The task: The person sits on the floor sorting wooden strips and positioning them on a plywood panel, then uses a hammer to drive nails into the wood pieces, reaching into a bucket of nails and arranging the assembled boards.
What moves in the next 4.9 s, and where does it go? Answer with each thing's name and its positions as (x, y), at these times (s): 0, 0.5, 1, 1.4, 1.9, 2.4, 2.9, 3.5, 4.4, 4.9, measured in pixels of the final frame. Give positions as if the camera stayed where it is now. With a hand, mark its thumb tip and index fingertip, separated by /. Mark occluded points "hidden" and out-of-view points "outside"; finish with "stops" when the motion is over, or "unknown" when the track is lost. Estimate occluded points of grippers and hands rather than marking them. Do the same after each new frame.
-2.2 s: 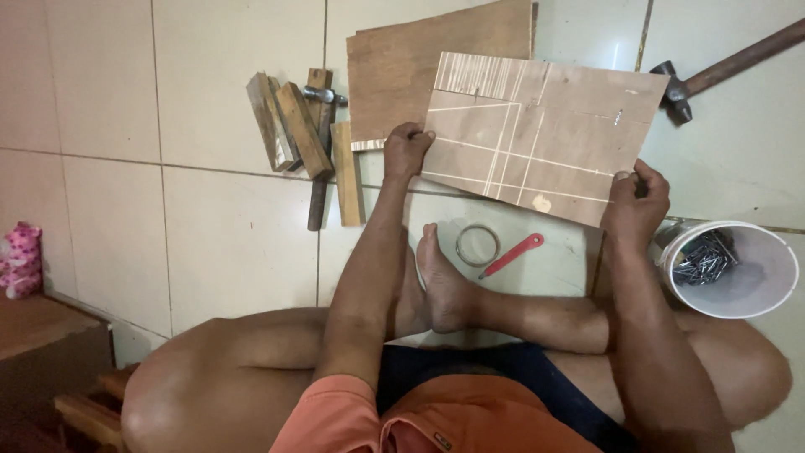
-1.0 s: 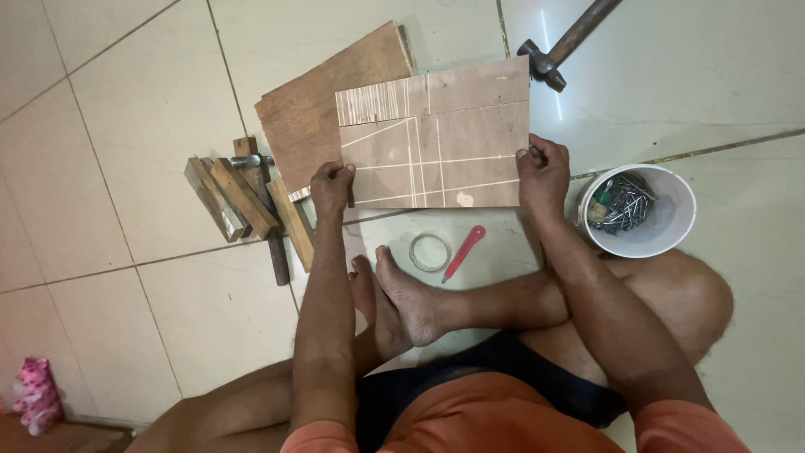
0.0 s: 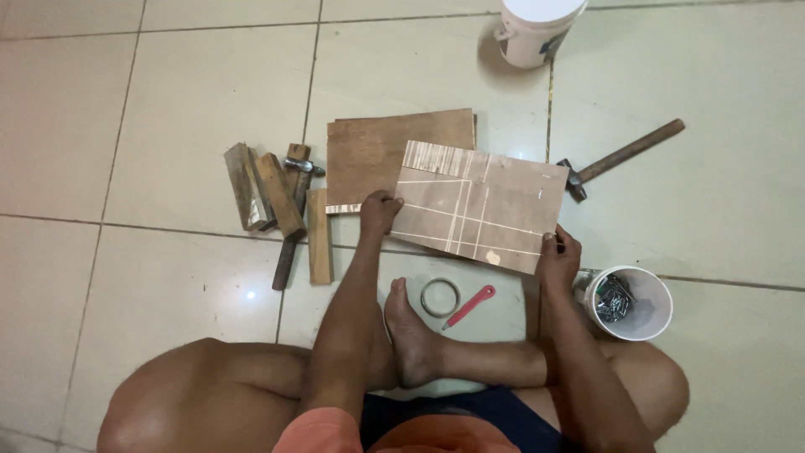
left hand: (404, 196)/(396, 196) (401, 206)/(395, 204) (399, 210)/(392, 209) (398, 211)/(392, 210) (397, 214)/(391, 212) (396, 214)/(391, 211) (396, 214)/(390, 212) (396, 213)/(390, 210) (386, 227)/(389, 226) (385, 229)/(388, 231)

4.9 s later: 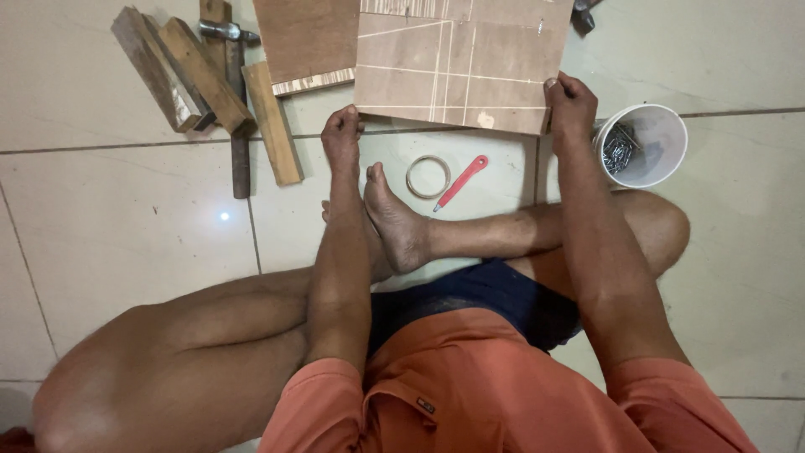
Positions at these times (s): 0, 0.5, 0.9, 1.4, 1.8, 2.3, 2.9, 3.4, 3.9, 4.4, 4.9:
plywood panel with pale lines: (459, 57) (458, 56) (457, 56) (458, 56) (449, 49) (459, 45) (463, 36) (459, 42) (459, 55) (455, 59) (450, 56)
left hand: (354, 100)/(357, 103) (353, 102)/(357, 105) (353, 101)/(357, 104) (352, 100)/(354, 102) (335, 95)/(329, 90) (486, 104)/(497, 81) (493, 103)/(515, 74) (495, 105)/(515, 73) (503, 104)/(518, 74) stops
right hand: (550, 79)/(553, 72) (549, 80)/(552, 73) (548, 82)/(552, 73) (548, 82)/(550, 74) (529, 88)/(540, 79) (505, 95)/(522, 81) (505, 102)/(518, 80) (515, 102)/(517, 86) (488, 171)/(496, 156) (484, 145)/(487, 127) (479, 158)/(490, 142)

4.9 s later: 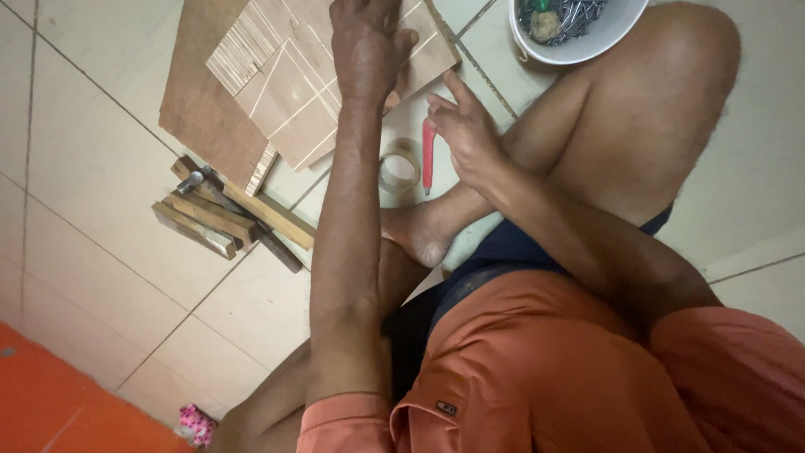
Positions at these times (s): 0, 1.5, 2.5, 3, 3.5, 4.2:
white bucket of nails: (577, 13) (577, 13) outside outside stops
left hand: (412, 39)/outside (423, 12)/outside (426, 8)/outside (431, 12)/outside (437, 21)/outside (432, 33)/outside
right hand: (437, 111)/(445, 74) outside (538, 57)/(550, 53) outside outside outside

